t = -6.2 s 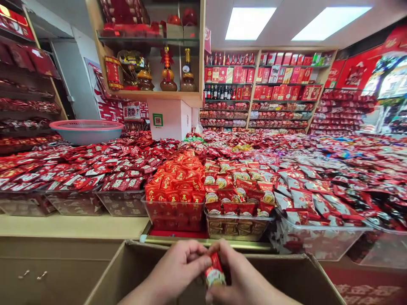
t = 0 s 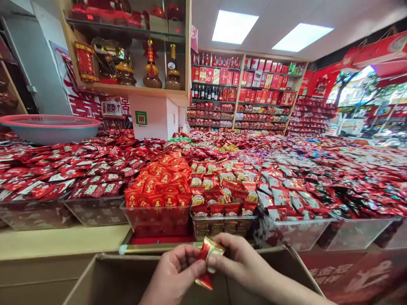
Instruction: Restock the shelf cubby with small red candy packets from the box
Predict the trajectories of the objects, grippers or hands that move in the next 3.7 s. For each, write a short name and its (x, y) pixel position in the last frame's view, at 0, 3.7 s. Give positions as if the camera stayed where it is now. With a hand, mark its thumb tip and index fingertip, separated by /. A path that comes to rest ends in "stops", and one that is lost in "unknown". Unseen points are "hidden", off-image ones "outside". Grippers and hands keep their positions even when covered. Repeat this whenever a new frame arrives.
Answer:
red and gold candy packet: (209, 262) outside
left hand: (207, 262)/(208, 260) outside
right hand: (210, 266)/(211, 262) outside/(197, 296)

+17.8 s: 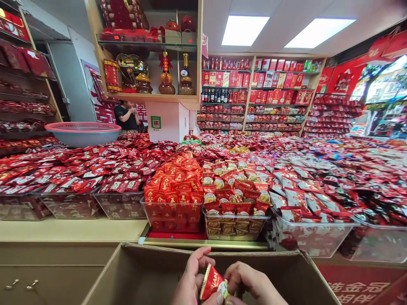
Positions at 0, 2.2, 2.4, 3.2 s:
red and gold candy packet: (214, 285) (239, 165) (240, 167) hidden
right hand: (228, 304)/(233, 298) (243, 168)/(240, 163) (246, 164)/(243, 157) outside

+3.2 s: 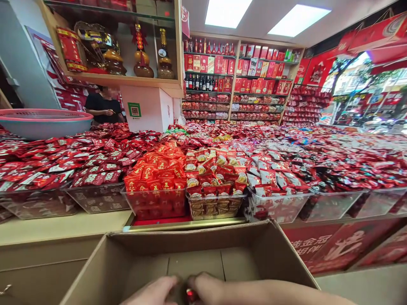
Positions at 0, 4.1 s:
red and gold candy packet: (190, 294) (197, 262)
left hand: (181, 297)/(185, 275) (194, 251)/(196, 251)
right hand: outside/(190, 293) (202, 270)/(206, 258)

